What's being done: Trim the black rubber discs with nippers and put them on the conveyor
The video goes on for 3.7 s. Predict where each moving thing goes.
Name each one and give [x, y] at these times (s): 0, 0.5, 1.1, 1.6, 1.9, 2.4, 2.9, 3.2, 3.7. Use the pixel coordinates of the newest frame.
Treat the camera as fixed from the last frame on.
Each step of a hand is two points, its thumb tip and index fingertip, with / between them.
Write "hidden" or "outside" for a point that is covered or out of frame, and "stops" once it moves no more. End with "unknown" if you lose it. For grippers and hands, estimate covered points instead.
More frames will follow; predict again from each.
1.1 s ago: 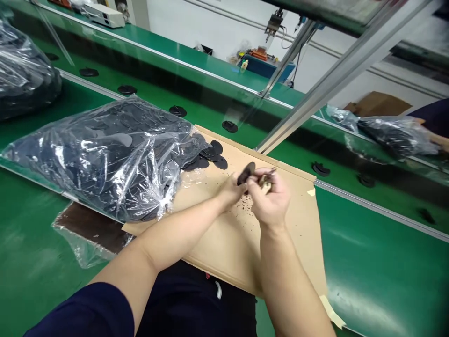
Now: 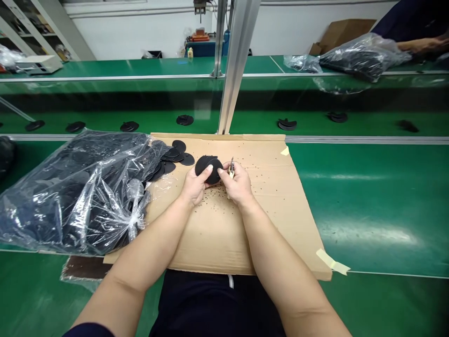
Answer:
stack of black rubber discs: [209, 169] [209, 170] [209, 169] [209, 170] [209, 170] [212, 168] [208, 167] [205, 136] [191, 115]
nippers with cream handles: [232, 172] [232, 172] [228, 175] [229, 178] [229, 177] [227, 178] [223, 174] [216, 131] [209, 135]
left hand: [214, 166]/[211, 160] [216, 169]/[211, 162] [215, 170]/[211, 163] [216, 171]/[213, 165] [215, 170]/[213, 165] [211, 166]/[210, 167] [209, 164]/[202, 159] [199, 161]/[197, 159] [201, 162]/[200, 161]
right hand: [219, 169]/[223, 170] [221, 169]/[223, 169] [216, 171]/[219, 174] [217, 170]/[217, 172] [216, 170]/[220, 174] [216, 174]/[211, 171] [213, 172]/[212, 167] [208, 132]/[209, 136] [210, 134]/[212, 137]

